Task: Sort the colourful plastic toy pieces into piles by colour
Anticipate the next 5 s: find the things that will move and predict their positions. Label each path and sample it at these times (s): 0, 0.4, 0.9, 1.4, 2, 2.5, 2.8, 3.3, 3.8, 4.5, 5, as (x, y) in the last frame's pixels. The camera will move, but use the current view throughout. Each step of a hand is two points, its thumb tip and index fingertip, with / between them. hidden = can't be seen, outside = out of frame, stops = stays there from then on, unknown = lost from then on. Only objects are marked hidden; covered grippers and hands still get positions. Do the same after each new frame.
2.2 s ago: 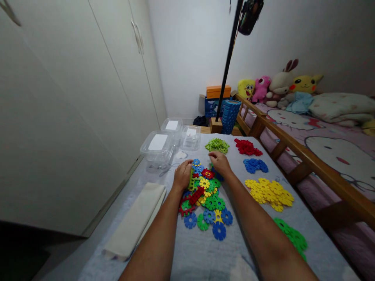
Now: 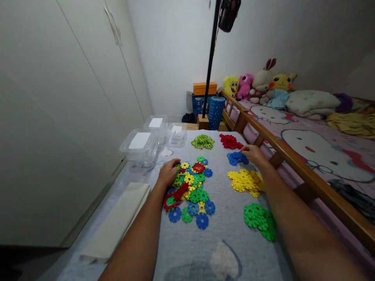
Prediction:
blue snowflake disc: (208, 173) (208, 173) (208, 173) (210, 171) (239, 154) hidden hidden hidden hidden hidden hidden
blue snowflake disc: (204, 162) (204, 162) (204, 162) (204, 162) (204, 162) (204, 162) (204, 162) (206, 162) (220, 156) (228, 156) (228, 157)
right hand: (243, 152)/(241, 152) (244, 155)/(242, 154) (223, 158)/(219, 157) (213, 170)/(209, 169) (240, 154)/(241, 153) (241, 153)/(239, 151) (212, 160)/(209, 158) (208, 164)/(205, 158) (224, 158)/(220, 155) (229, 158)/(226, 152) (201, 166)/(196, 160)

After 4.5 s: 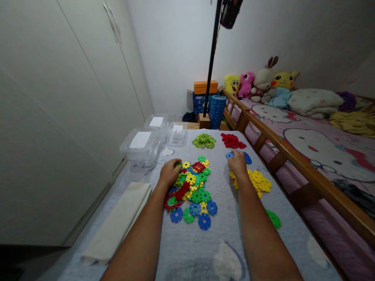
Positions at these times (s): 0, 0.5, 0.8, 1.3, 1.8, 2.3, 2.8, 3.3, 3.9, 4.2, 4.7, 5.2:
green snowflake disc: (202, 158) (202, 158) (201, 161) (204, 165) (208, 170) (212, 177) (259, 201) (269, 215) hidden hidden hidden hidden
long red plastic piece: (182, 190) (182, 190) (182, 190) (182, 190) (182, 190) (182, 190) (182, 190) (182, 190) (182, 190) (183, 192) (195, 188) (235, 145)
left hand: (178, 167)/(182, 161) (180, 164)/(181, 160) (181, 165)/(182, 161) (184, 163)/(187, 162) (173, 161)/(175, 159) (179, 162)/(179, 162) (188, 199)/(178, 175) (186, 195)/(180, 180) (181, 191)/(179, 179) (175, 191)/(176, 178) stops
right hand: (231, 158)/(227, 152) (203, 166)/(198, 160) (205, 166)/(201, 161) (201, 170)/(198, 167) (204, 172)/(202, 170) (211, 172)/(212, 169) (257, 196)/(254, 195) (269, 212)/(268, 212) (224, 200)/(221, 199) (190, 193)/(184, 178) (202, 190)/(197, 185) (236, 148)/(237, 147)

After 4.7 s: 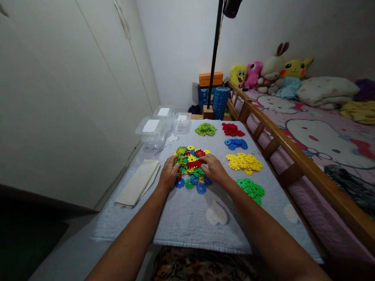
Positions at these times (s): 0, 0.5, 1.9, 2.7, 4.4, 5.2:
long red plastic piece: (195, 164) (232, 131) (232, 129) hidden hidden hidden
left hand: (178, 163)/(179, 157) (180, 164)/(181, 158) (180, 166)/(182, 159) (182, 168)/(183, 159) stops
right hand: (200, 166)/(197, 162) (233, 135)/(235, 134) (239, 131)/(237, 128) (203, 159)/(198, 153) unknown

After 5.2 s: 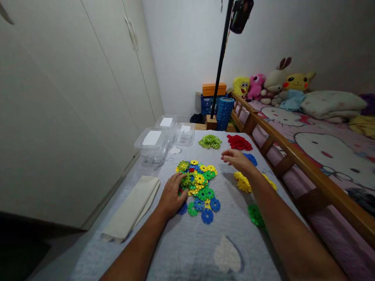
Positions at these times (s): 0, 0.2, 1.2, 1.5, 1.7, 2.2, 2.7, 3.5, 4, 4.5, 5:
yellow snowflake disc: (211, 168) (211, 168) (250, 176) (250, 175) hidden hidden hidden hidden hidden hidden hidden
yellow snowflake disc: (199, 179) (199, 179) (199, 179) (199, 179) (199, 179) (200, 180) (211, 183) (255, 178) (251, 177) hidden hidden
green snowflake disc: hidden hidden hidden hidden hidden hidden hidden (204, 179) (204, 179) (203, 179) (210, 183)
left hand: (186, 189)/(187, 176) (185, 188)/(186, 175) (184, 186)/(184, 175) (184, 186)/(185, 175) (185, 187)/(186, 176) (185, 186)/(187, 175) (186, 186)/(187, 176) (185, 185)/(185, 175) (185, 185)/(185, 175) (183, 182)/(184, 174) (182, 181)/(183, 174)
right hand: (224, 158)/(221, 156) (215, 172)/(209, 167) (250, 179)/(247, 178) (253, 177)/(249, 176) (241, 175)/(238, 173) (202, 194)/(198, 180) (212, 183)/(209, 185) (262, 175)/(258, 174) (249, 175)/(244, 171) (205, 189)/(199, 180) (212, 186)/(207, 183)

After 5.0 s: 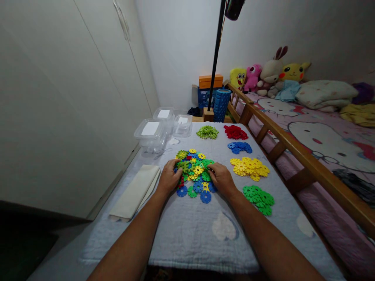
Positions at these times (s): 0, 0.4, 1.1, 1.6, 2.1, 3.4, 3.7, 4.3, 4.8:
green snowflake disc: (208, 169) (221, 165) (256, 191) (254, 191) hidden hidden hidden hidden hidden
lime green plastic piece: (185, 166) (185, 166) (185, 166) (185, 166) (188, 167) (212, 132) (212, 131) hidden hidden
left hand: (181, 168)/(182, 162) (181, 168)/(181, 161) (181, 169)/(181, 162) (181, 169)/(181, 162) (177, 169)/(179, 162) (179, 165)/(179, 161) (178, 165)/(179, 161) (176, 164)/(177, 159) (173, 164)/(176, 158)
right hand: (209, 171)/(205, 169) (225, 164)/(220, 163) (259, 190)/(255, 191) (254, 191)/(249, 188) (195, 172)/(191, 162) (215, 132)/(216, 133) (214, 133)/(214, 131) (207, 143)/(204, 140) (182, 160)/(182, 153)

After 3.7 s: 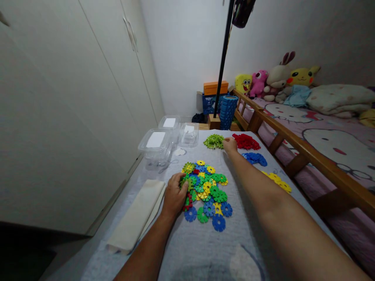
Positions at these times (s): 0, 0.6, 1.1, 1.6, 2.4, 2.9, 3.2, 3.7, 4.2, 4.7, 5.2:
lime green gear ring: (189, 168) (189, 168) (188, 168) (211, 147) (220, 143) hidden hidden hidden hidden hidden hidden
small red plastic piece: (196, 172) (196, 172) (196, 172) (196, 172) (196, 172) (196, 172) (196, 172) (199, 173) (204, 164) (255, 144) (256, 148)
right hand: (223, 143)/(223, 140) (216, 154)/(213, 152) (189, 174)/(189, 166) (211, 152)/(212, 150) (222, 146)/(220, 144) (212, 162)/(210, 162) (198, 177)/(193, 171) (199, 176)/(197, 173) (206, 167)/(203, 166) (257, 147)/(256, 147) (258, 151)/(256, 151)

